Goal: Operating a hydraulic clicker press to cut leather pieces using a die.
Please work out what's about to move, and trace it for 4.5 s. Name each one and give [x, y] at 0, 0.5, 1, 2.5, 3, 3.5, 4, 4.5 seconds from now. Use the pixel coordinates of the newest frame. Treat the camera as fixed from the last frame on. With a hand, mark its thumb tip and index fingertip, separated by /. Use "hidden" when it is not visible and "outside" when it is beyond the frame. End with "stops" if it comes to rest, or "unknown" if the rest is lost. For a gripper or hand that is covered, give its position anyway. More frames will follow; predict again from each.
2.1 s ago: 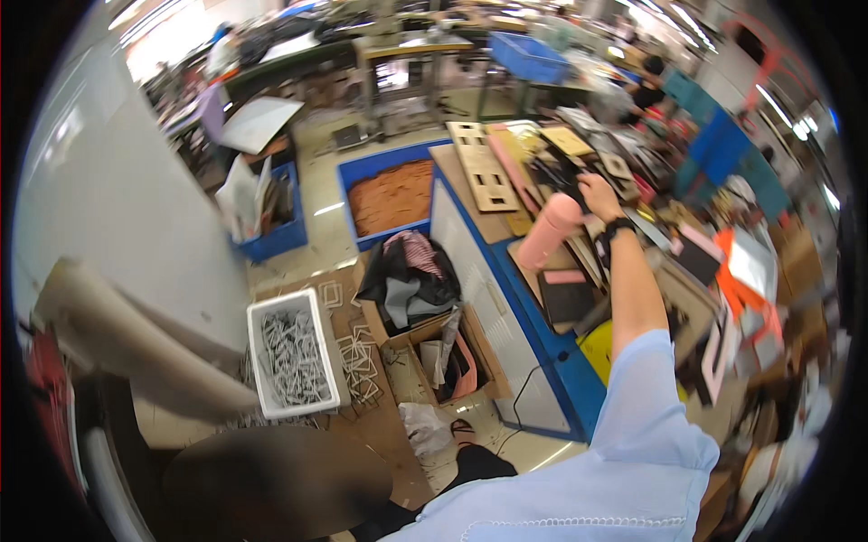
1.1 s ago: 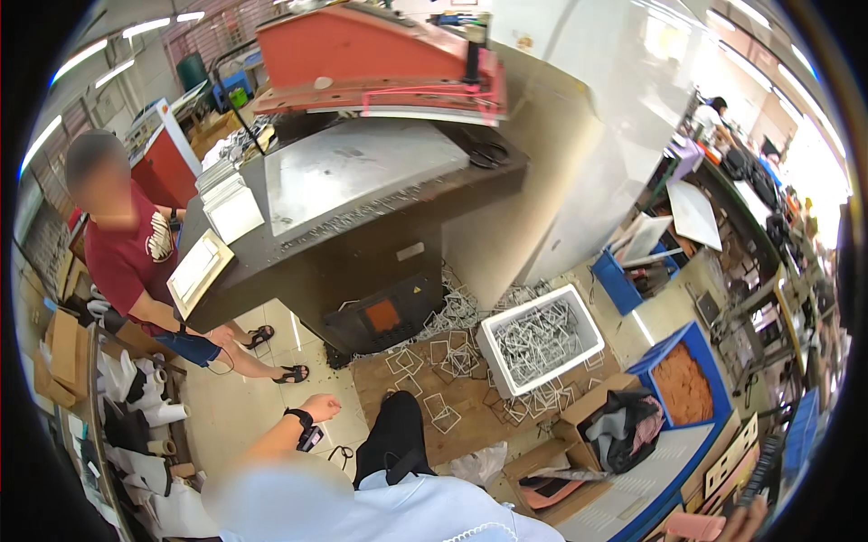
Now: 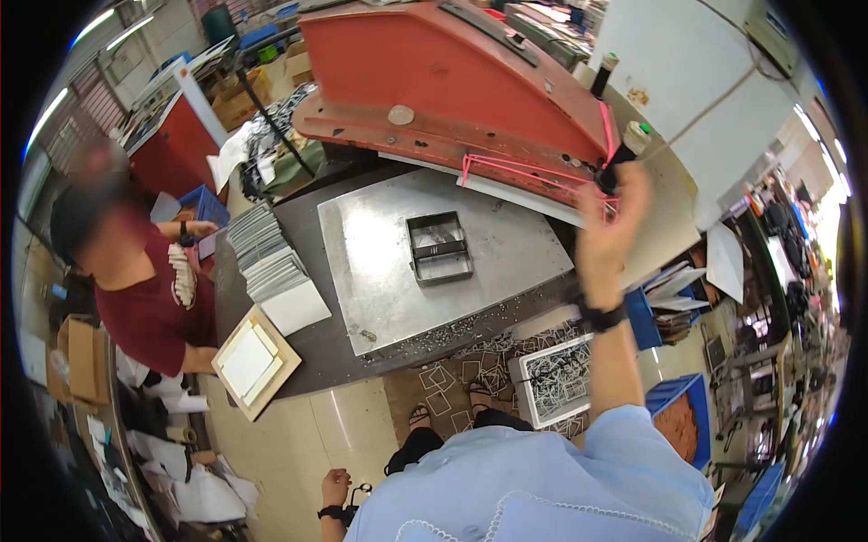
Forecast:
red press swing arm with two handles: [454, 95] [466, 99] [466, 129] [410, 146] [410, 152] [416, 162] [414, 161] [408, 168]
left hand: [345, 475]/[345, 473] [355, 467]/[352, 463] [345, 451]/[342, 447] [355, 473]/[353, 468] [346, 457]/[345, 451] [343, 442]/[341, 432] [345, 436]/[343, 427] [350, 427]/[350, 418]
right hand: [574, 192]/[611, 166] [617, 145]/[621, 137] [568, 214]/[578, 199] [447, 288]/[460, 253] [454, 291]/[466, 249] [444, 289]/[464, 254] [447, 294]/[458, 262] [441, 295]/[458, 264]

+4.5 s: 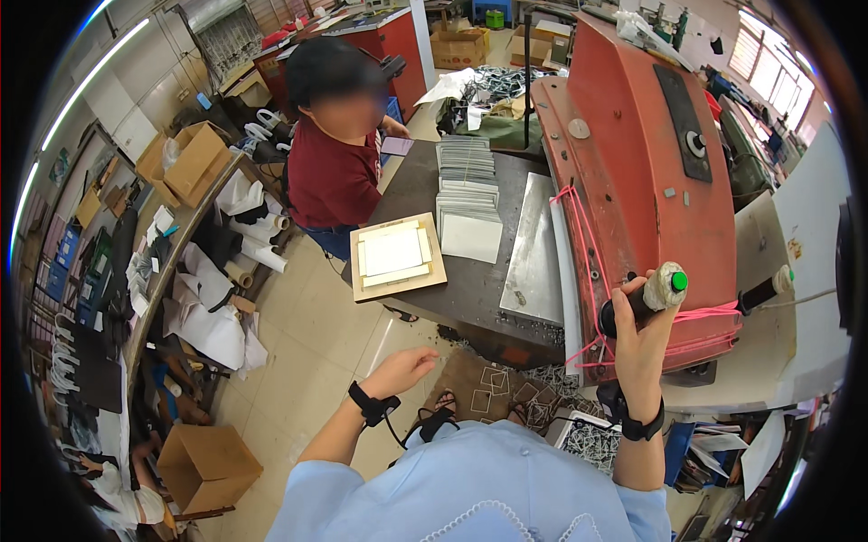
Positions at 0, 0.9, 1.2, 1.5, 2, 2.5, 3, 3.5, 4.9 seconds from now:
red press swing arm with two handles: [646, 190] [637, 189] [651, 222] [651, 222] [651, 222] [651, 222] [651, 222] [632, 210] [667, 210]
left hand: [432, 364]/[436, 357] [421, 374]/[423, 365] [418, 377]/[420, 368] [422, 374]/[424, 365] [417, 376]/[419, 365] [414, 375]/[417, 366] [409, 375]/[411, 365] [401, 349]/[405, 344] [385, 381]/[388, 373]
right hand: [621, 294]/[643, 280] [590, 287]/[612, 269] [625, 310]/[655, 271] [646, 448]/[647, 456] unknown

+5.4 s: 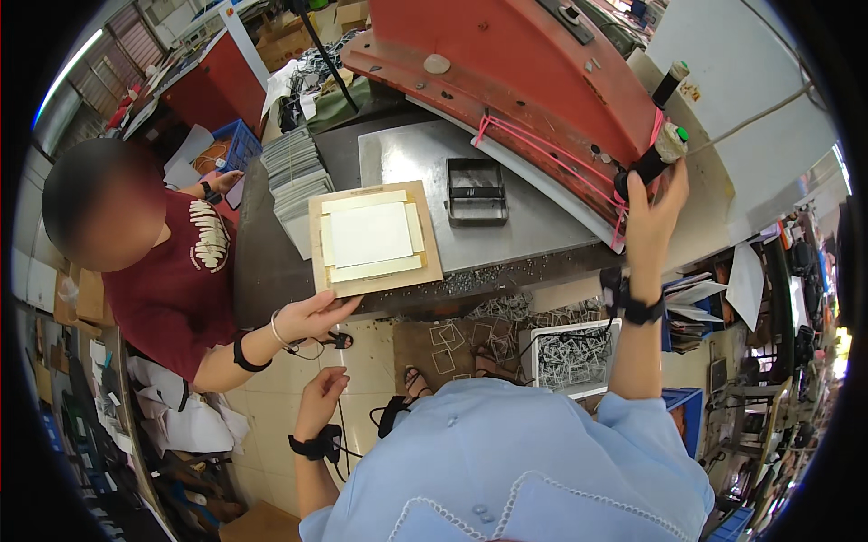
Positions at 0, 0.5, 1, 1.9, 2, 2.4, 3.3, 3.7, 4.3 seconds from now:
black rectangular steel cutting die: [476, 191] [480, 192] [577, 348] outside outside hidden hidden hidden hidden
red press swing arm with two handles: [522, 75] [713, 536] stops
wooden die board with white sheet: [373, 238] [373, 238] [373, 238] [373, 238] [373, 238] [373, 238] [373, 238] [469, 193] [467, 192]
left hand: [344, 381]/[343, 373] [338, 393]/[337, 384] [357, 353]/[360, 349] [480, 403]/[482, 396] [488, 417]/[490, 409] [508, 483]/[513, 476] [434, 283]/[426, 255] [451, 243]/[448, 203] [443, 242]/[436, 199]
right hand: [639, 175]/[662, 151] [493, 231]/[495, 225] [569, 390]/[576, 381] outside outside outside [591, 420]/[593, 410] [507, 233]/[511, 205] [505, 227]/[510, 190]

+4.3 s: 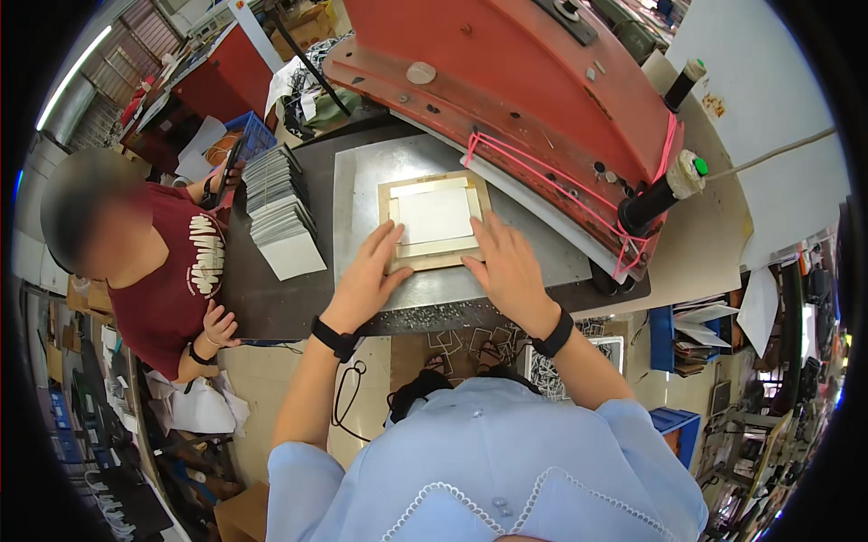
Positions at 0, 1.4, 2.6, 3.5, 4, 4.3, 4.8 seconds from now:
red press swing arm with two handles: [522, 88] [493, 130] [416, 143] [411, 144] stops
wooden die board with white sheet: [435, 220] [392, 240] stops
left hand: [407, 272]/[400, 229] [444, 359]/[441, 290] [231, 288]/[266, 262] [229, 289]/[278, 266] [209, 287]/[273, 271] [228, 284]/[268, 272] [234, 275]/[284, 262]
right hand: [472, 260]/[479, 221] [514, 320]/[547, 246] [664, 184]/[646, 176] [683, 185]/[646, 182] [691, 191]/[639, 182] [664, 188]/[631, 185] [677, 182]/[641, 157]

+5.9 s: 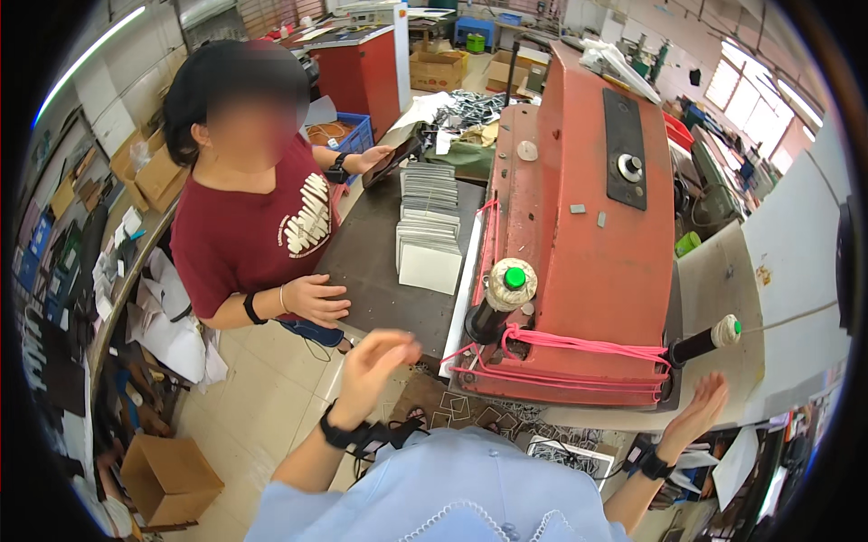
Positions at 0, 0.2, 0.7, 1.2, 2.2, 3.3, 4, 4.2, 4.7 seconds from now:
red press swing arm with two handles: [586, 230] [586, 230] [586, 230] [589, 235] [640, 225] [637, 192] stops
left hand: [402, 351]/[407, 337] [375, 408]/[375, 402] [399, 365]/[403, 351] [509, 327]/[507, 290] [581, 388]/[600, 365] [478, 441]/[481, 431] [450, 451]/[454, 438] [431, 446]/[436, 431] [431, 426]/[436, 418]
right hand: [726, 391]/[723, 373] [678, 426]/[678, 417] [713, 347]/[740, 338] [700, 321]/[717, 312] [686, 329]/[706, 301] [510, 435]/[499, 428] [435, 277]/[435, 243] [434, 323]/[426, 285] [454, 425]/[447, 420]

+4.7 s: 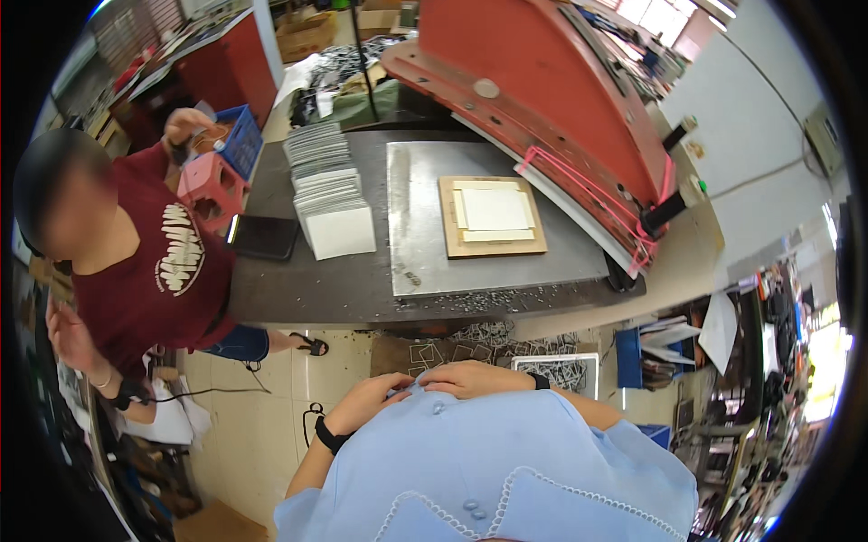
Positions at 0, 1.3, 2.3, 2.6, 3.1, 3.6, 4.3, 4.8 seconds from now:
red press swing arm with two handles: [556, 102] [556, 102] [556, 102] [556, 102] [556, 102] [550, 106] [556, 111] [555, 125]
left hand: [410, 395]/[412, 383] [428, 404]/[431, 390] [405, 427]/[410, 412] [400, 425]/[409, 411] [403, 395]/[410, 386] [413, 342]/[415, 330] [505, 366]/[508, 350] [556, 317]/[567, 295]
right hand: [432, 386]/[424, 382] [503, 287]/[497, 272] [468, 313]/[460, 297] [443, 329]/[434, 314] [567, 279]/[578, 246] [658, 233]/[680, 211] [655, 207]/[670, 187] [628, 242]/[660, 208]

